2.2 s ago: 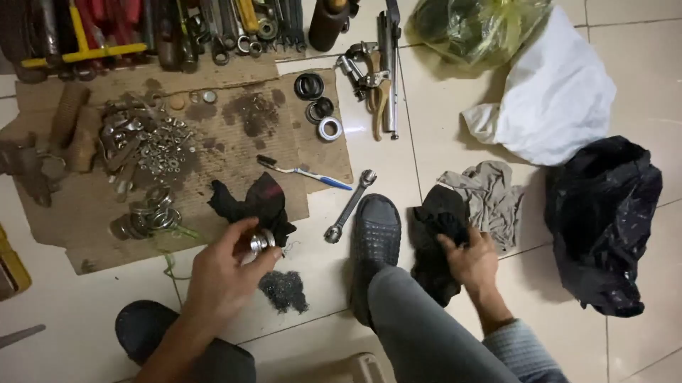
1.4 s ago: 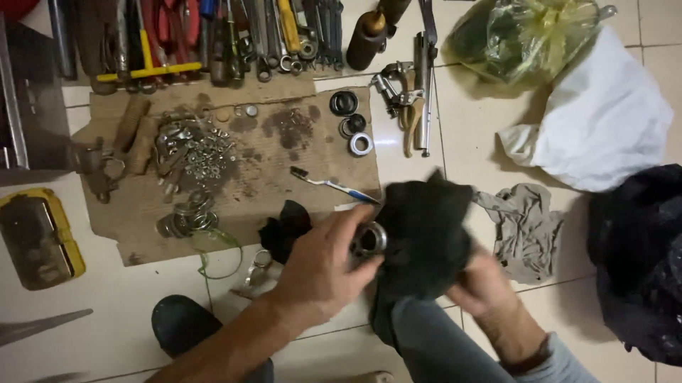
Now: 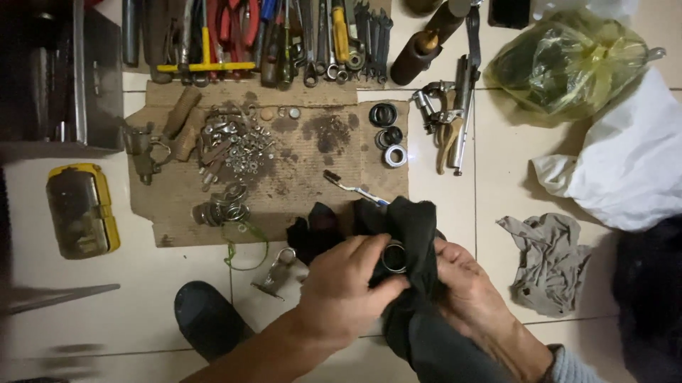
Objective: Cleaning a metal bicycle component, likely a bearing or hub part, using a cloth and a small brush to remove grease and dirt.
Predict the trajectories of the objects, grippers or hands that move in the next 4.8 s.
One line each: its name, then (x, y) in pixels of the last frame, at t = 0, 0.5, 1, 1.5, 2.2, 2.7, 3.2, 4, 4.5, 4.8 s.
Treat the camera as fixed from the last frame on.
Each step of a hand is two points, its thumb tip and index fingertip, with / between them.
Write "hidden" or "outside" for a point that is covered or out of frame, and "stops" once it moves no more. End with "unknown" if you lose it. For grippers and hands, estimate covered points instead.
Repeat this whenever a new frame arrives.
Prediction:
silver metal bearing cup: (394, 256) (390, 256) (396, 252) (393, 264) (392, 256) (385, 250) (387, 246) (385, 280) (373, 255) (354, 240)
large black cloth: (410, 261) (412, 257) (413, 261) (406, 268) (411, 267) (409, 266) (410, 261) (410, 273) (412, 268) (426, 230)
left hand: (403, 282)/(385, 239) (398, 276)/(390, 234) (400, 272)/(392, 222) (400, 287)/(394, 239) (398, 275)/(390, 226) (391, 271)/(383, 230) (391, 261)/(386, 222) (388, 306)/(399, 260) (376, 285)/(384, 239) (359, 259)/(362, 224)
right hand: (422, 257)/(406, 256) (418, 266)/(428, 277) (421, 250)/(414, 253) (408, 242)/(414, 263) (414, 243)/(406, 245) (406, 255)/(401, 249) (416, 251)/(406, 236) (410, 286)/(410, 268) (421, 260)/(410, 237) (473, 246)/(478, 234)

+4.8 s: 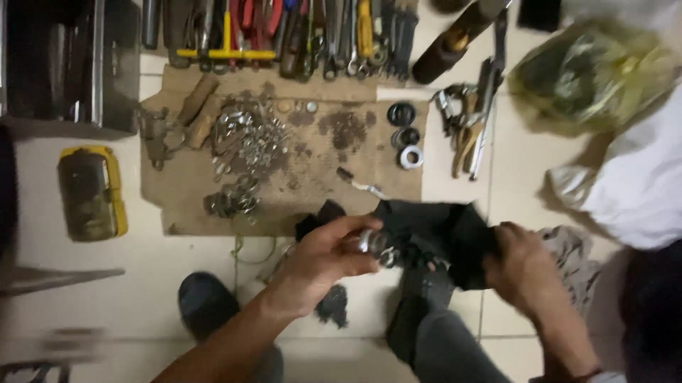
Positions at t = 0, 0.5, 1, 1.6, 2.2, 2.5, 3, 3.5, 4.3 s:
silver metal bearing cup: (372, 243) (347, 237) (320, 225) (304, 211) (318, 220) (318, 220) (316, 217) (317, 218) (311, 216)
large black cloth: (442, 236) (414, 245) stops
dark oil bottle with yellow nozzle: (440, 56) (440, 56) (439, 54) (390, 185) (366, 203) (356, 208) (350, 205) (359, 203) (439, 91)
left hand: (376, 263)/(380, 227) (338, 237)/(350, 220) (309, 228)/(316, 212) (290, 213)/(299, 191) (308, 218)/(319, 199) (315, 224)/(321, 198) (317, 233)/(318, 198) (319, 237)/(317, 197) (310, 230)/(311, 199)
right hand: (490, 256)/(496, 244) (443, 90)/(482, 71) (427, 63)/(453, 44) (392, 210)/(394, 162) (381, 229)/(359, 174) (376, 229)/(349, 183) (366, 217)/(350, 181) (385, 223)/(361, 175) (439, 98)/(465, 73)

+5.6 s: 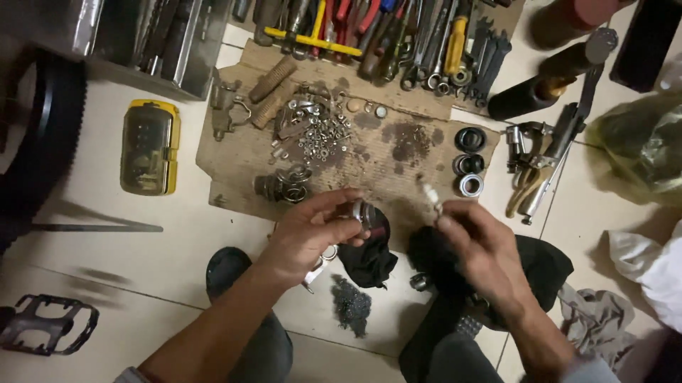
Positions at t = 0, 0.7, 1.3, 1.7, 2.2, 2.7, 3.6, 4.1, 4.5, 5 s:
silver metal bearing cup: (361, 214) (367, 217) (376, 219) (367, 211) (372, 228) (379, 225) (378, 235) (367, 221) (361, 216) (355, 219)
blue and white toothbrush: (435, 202) (407, 285) (424, 240) (400, 246) (422, 229) (412, 258) (412, 247) (446, 226) (448, 208) (438, 207)
left hand: (357, 226)/(356, 192) (373, 238)/(367, 203) (380, 243)/(373, 203) (369, 231)/(362, 198) (351, 225)/(376, 232) (360, 230)/(378, 210) (359, 221)/(390, 236) (362, 236)/(360, 200) (353, 225)/(355, 199) (344, 215)/(357, 211)
right hand: (439, 219)/(435, 207) (400, 273)/(398, 281) (425, 239)/(413, 242) (410, 259)/(403, 255) (435, 244)/(431, 234) (423, 263)/(410, 264) (420, 253)/(412, 262) (445, 215)/(435, 216) (431, 211)/(447, 208) (385, 261)/(389, 254)

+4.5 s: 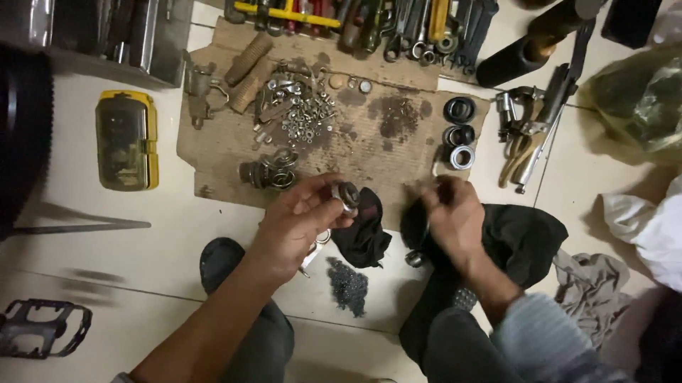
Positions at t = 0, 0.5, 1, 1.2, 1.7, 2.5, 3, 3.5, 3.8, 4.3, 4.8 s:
silver metal bearing cup: (346, 196) (342, 199) (352, 208) (356, 212) (367, 222) (379, 240) (375, 228) (371, 215) (365, 218) hidden hidden
small dark rag with red patch: (361, 234) (358, 229) (347, 225) (357, 237) (369, 241) (386, 250) (393, 260) (405, 228) (390, 231) (397, 254) (401, 259)
left hand: (338, 205)/(340, 178) (329, 196)/(343, 190) (352, 203)/(357, 209) (361, 213)/(360, 218) (372, 233)/(368, 215) (383, 254)/(384, 224) (393, 277)/(389, 239) (365, 238)/(369, 197) (364, 237)/(366, 207) (373, 251)/(380, 222) (372, 261)/(385, 233)
right hand: (421, 186)/(438, 182) (377, 240)/(380, 233) (369, 236)/(362, 210) (374, 241)/(364, 213) (387, 252)/(379, 217) (400, 260)/(408, 239) (405, 261)/(415, 236) (424, 227)/(425, 207) (390, 242)/(387, 206) (401, 229)/(398, 212) (400, 236)/(413, 229)

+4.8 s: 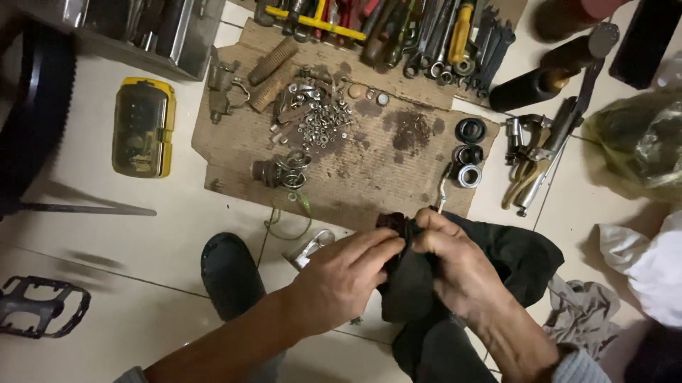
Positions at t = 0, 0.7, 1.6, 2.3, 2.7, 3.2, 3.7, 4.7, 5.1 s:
silver metal bearing cup: hidden (383, 231) (367, 212) (392, 234) (449, 335) hidden hidden hidden hidden
large black cloth: (509, 259) (509, 259) (509, 259) (501, 266) outside outside hidden hidden hidden
small dark rag with red patch: (407, 270) (412, 237) (413, 257) (379, 224) (379, 224) (379, 224) hidden hidden hidden
left hand: (384, 270)/(401, 243) (376, 241)/(388, 210) (357, 216)/(368, 197) (386, 242)/(403, 216) (451, 362)/(463, 316) unknown
right hand: (411, 248)/(425, 242) (408, 252)/(410, 220) (417, 246)/(424, 228) (475, 279)/(488, 275) (588, 354)/(585, 349) outside unknown

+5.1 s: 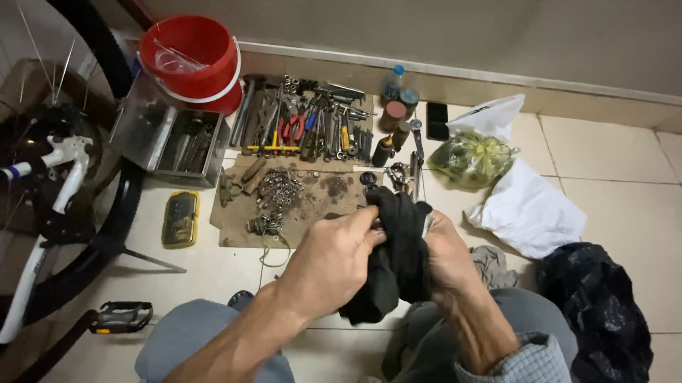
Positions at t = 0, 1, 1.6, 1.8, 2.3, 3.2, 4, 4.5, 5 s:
large black cloth: (394, 250) (409, 244) (407, 251) (408, 252) (405, 253) (400, 260) (398, 254) (401, 249) (395, 284)
left hand: (380, 234)/(382, 222) (377, 226)/(378, 205) (381, 234)/(377, 210) (377, 240)/(386, 215) (376, 237)/(373, 215) (371, 244)/(384, 215) (379, 235)/(368, 201) (386, 241)/(380, 194) (396, 244)/(385, 203)
right hand: (395, 232)/(406, 236) (389, 249)/(386, 219) (389, 240)/(390, 223) (386, 242)/(387, 224) (382, 246)/(386, 222) (384, 243)/(395, 229) (388, 234)/(385, 209) (386, 238)/(389, 225) (387, 241)/(387, 232)

